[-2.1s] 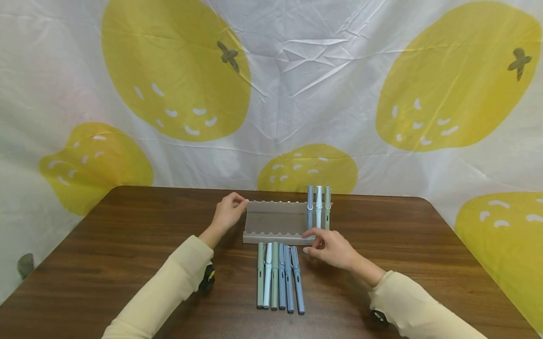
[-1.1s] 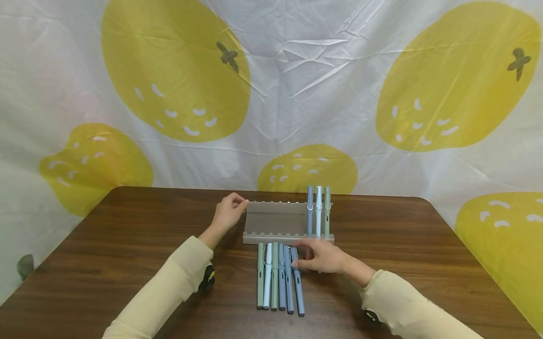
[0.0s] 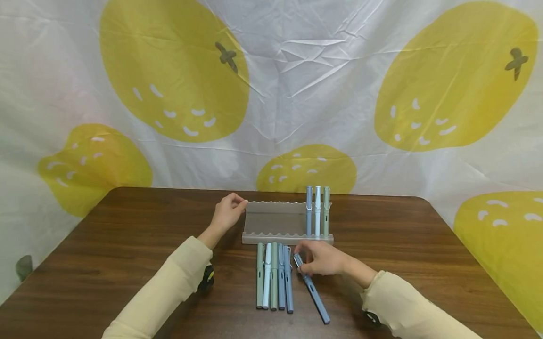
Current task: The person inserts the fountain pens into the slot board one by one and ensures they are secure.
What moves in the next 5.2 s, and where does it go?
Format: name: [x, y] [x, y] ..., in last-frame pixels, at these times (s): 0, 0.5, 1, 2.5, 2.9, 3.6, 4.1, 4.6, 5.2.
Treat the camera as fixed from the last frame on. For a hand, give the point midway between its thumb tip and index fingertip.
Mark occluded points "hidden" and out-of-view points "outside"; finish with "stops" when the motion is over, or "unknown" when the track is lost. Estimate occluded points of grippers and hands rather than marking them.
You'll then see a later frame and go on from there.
blue fountain pen: [311, 288] [313, 283] [310, 268] [306, 223] [306, 212] [304, 209] [303, 212] stops
right hand: [299, 257] [301, 251] [302, 235] [306, 197] [308, 188] [308, 187] [305, 193] stops

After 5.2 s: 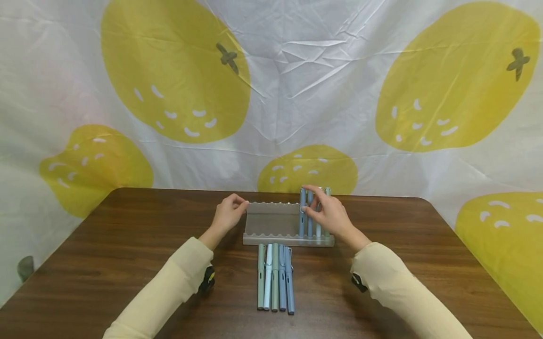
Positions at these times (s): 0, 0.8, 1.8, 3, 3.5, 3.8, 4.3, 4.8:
blue fountain pen: [289, 281] [289, 281] [289, 281] [289, 281] [290, 281] [301, 282] [311, 282] [311, 282]
right hand: [303, 195] [302, 194] [301, 205] [294, 246] [289, 249] [294, 249] stops

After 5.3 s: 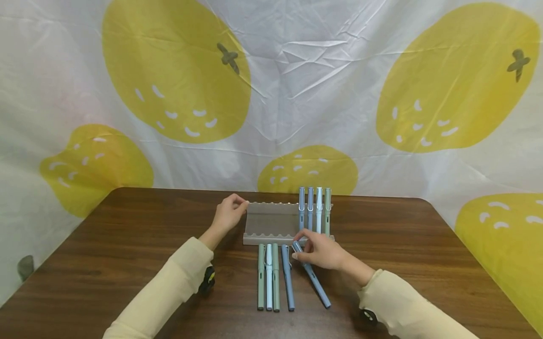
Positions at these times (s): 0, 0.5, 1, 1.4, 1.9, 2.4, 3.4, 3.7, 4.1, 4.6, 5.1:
blue fountain pen: [311, 275] [310, 262] [305, 249] [301, 242] [301, 229] [300, 216] [296, 212] stops
right hand: [295, 243] [300, 229] [298, 218] [297, 212] [299, 202] [299, 190] [298, 191] stops

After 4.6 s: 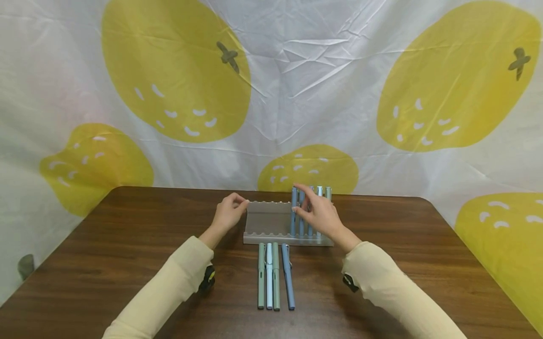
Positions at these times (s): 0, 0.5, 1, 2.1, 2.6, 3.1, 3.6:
right hand: [295, 195] [295, 193] [295, 193] [295, 212] [293, 229] [290, 244] [288, 247]

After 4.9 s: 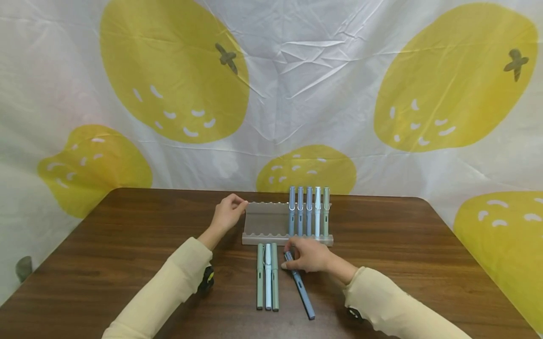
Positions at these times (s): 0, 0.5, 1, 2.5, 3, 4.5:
blue fountain pen: [300, 284] [301, 282] [302, 271] [292, 227] [291, 212] [285, 213]
right hand: [287, 254] [287, 250] [291, 238] [290, 198] [293, 187] [288, 193]

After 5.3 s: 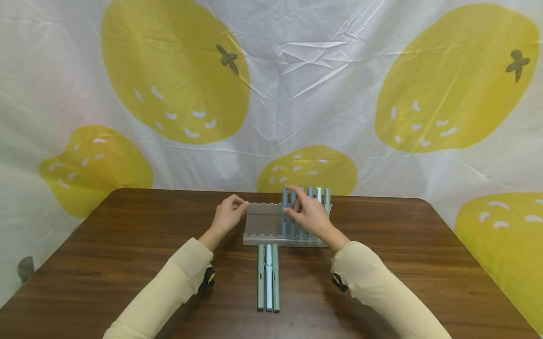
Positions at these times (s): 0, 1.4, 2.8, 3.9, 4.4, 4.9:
green fountain pen: [276, 279] [276, 279] [276, 279] [294, 283] [302, 276] [300, 265]
right hand: [287, 196] [286, 196] [275, 244] [282, 254] [285, 244] [288, 232]

